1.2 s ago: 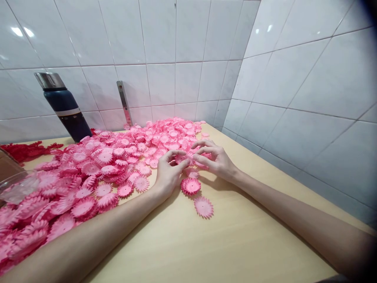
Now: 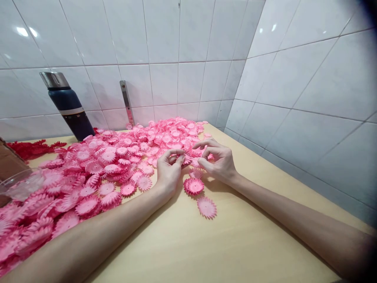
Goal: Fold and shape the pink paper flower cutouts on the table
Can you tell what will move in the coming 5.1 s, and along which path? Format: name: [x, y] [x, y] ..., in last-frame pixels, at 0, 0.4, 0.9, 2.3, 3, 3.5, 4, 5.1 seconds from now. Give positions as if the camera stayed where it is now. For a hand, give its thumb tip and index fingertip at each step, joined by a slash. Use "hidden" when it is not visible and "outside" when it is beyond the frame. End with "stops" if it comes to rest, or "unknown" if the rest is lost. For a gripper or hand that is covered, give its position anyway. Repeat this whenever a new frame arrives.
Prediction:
left hand: [186, 155]/[184, 153] [192, 156]/[185, 154] [192, 156]/[184, 154] [194, 156]/[193, 147] [197, 158]/[195, 149] [190, 157]/[189, 151] [192, 155]/[191, 157] [192, 154]/[192, 158]
right hand: [200, 158]/[206, 166] [194, 155]/[198, 155] [193, 160]/[198, 167] [196, 157]/[193, 157] [196, 157]/[194, 159] [197, 157]/[197, 159] [196, 157]/[194, 159] [194, 159]/[193, 160]

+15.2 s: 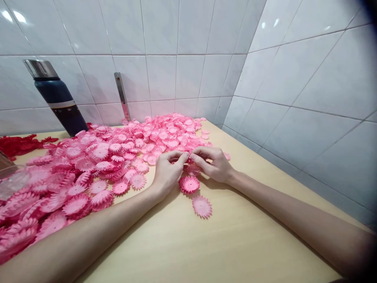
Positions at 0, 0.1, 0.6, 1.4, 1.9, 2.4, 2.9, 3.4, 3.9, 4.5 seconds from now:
small pink paper flower cutout: [189, 157] [191, 158] [190, 158] [188, 158] [184, 155] [181, 154] [188, 158] [190, 158] [190, 156] [188, 159]
left hand: [191, 154]/[193, 157] [192, 154]/[194, 158] [193, 156]/[195, 159] [187, 153]/[188, 156] [178, 149]/[180, 152] [176, 148]/[178, 151] [190, 154]/[191, 158] [191, 156]/[191, 156] [192, 155]/[193, 157] [186, 155]/[188, 158]
right hand: [192, 158]/[191, 161] [193, 157]/[192, 161] [193, 158]/[193, 161] [190, 156]/[193, 161] [195, 156]/[200, 161] [200, 150]/[211, 159] [191, 158]/[190, 161] [192, 159]/[193, 163] [191, 155]/[191, 159] [191, 159]/[193, 162]

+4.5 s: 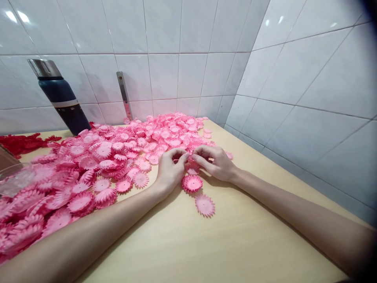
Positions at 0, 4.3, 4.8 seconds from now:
small pink paper flower cutout: [190, 158] [183, 152] [189, 151]
left hand: [189, 154]/[190, 157] [184, 150]/[185, 153] [189, 152]/[190, 148]

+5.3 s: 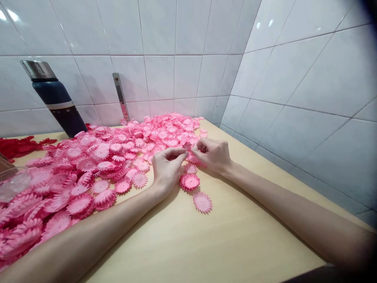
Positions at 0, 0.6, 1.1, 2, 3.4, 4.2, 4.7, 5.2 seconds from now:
small pink paper flower cutout: [190, 154] [183, 150] [186, 152] [189, 151] [187, 153] stops
left hand: [189, 153]/[188, 151] [187, 150]/[176, 147] [189, 149]/[180, 144] [191, 151]/[182, 145] [189, 150]/[178, 150] [188, 151]/[179, 153] stops
right hand: [196, 146]/[200, 153] [200, 139]/[205, 149] [190, 151]/[187, 153] [192, 151]/[191, 153] [191, 153]/[189, 155] stops

